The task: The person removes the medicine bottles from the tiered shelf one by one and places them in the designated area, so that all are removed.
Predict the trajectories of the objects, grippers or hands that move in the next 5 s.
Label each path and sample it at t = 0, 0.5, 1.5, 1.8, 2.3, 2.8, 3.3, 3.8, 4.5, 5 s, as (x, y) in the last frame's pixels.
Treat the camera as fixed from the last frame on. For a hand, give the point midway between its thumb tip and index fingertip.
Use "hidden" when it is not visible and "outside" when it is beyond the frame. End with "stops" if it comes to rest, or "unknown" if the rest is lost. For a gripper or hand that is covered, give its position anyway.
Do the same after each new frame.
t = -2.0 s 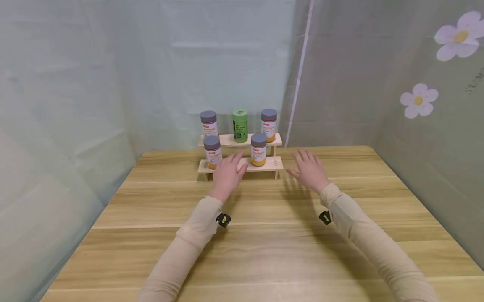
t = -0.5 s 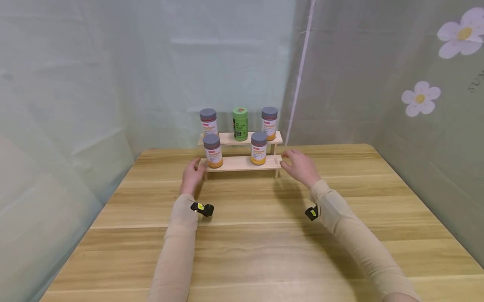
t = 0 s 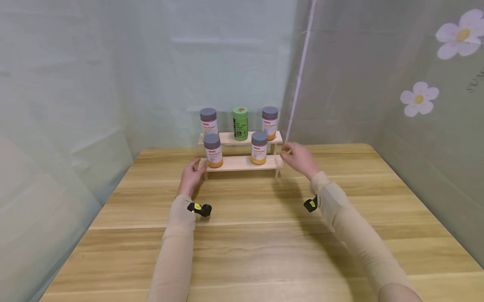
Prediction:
white and orange medicine bottle with gray cap: (269, 123) (269, 123) (269, 123) (270, 123) (268, 124) (273, 123) (286, 120) (298, 123) (302, 138) (300, 150)
right hand: (274, 152) (276, 135) (267, 119) (263, 120) (259, 120) (264, 118) (277, 115) (288, 119) (294, 133) (292, 146)

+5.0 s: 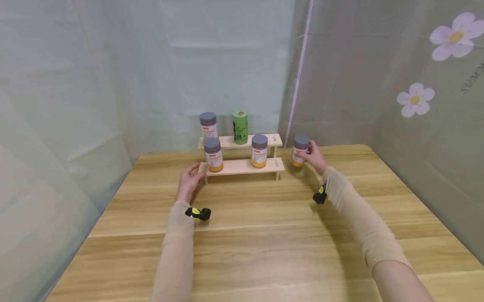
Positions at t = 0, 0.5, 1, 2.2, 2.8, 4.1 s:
right hand: (291, 148) (291, 153) (291, 155) (291, 127) (269, 123) (244, 114)

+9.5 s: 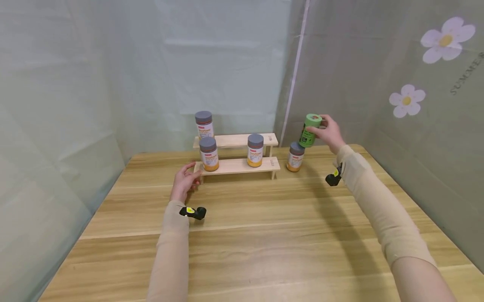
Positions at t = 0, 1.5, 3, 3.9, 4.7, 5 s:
green medicine bottle: (310, 131) (318, 145) (313, 157) stops
right hand: (304, 122) (311, 137) (306, 150) (310, 143) (300, 128) (292, 123)

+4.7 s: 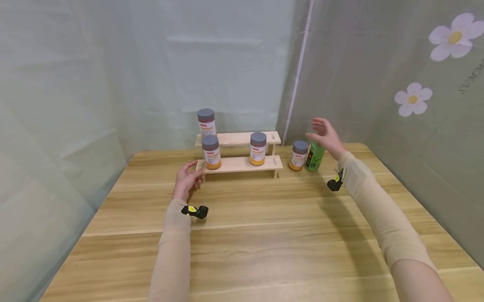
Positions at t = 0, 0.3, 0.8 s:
right hand: (303, 126) (295, 122) (280, 117)

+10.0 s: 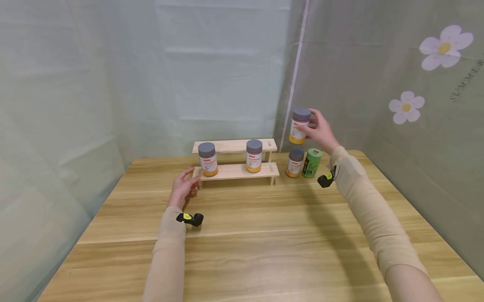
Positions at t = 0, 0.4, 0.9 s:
white and orange medicine bottle with gray cap: (299, 126) (307, 129) (321, 132)
right hand: (294, 116) (303, 120) (318, 122)

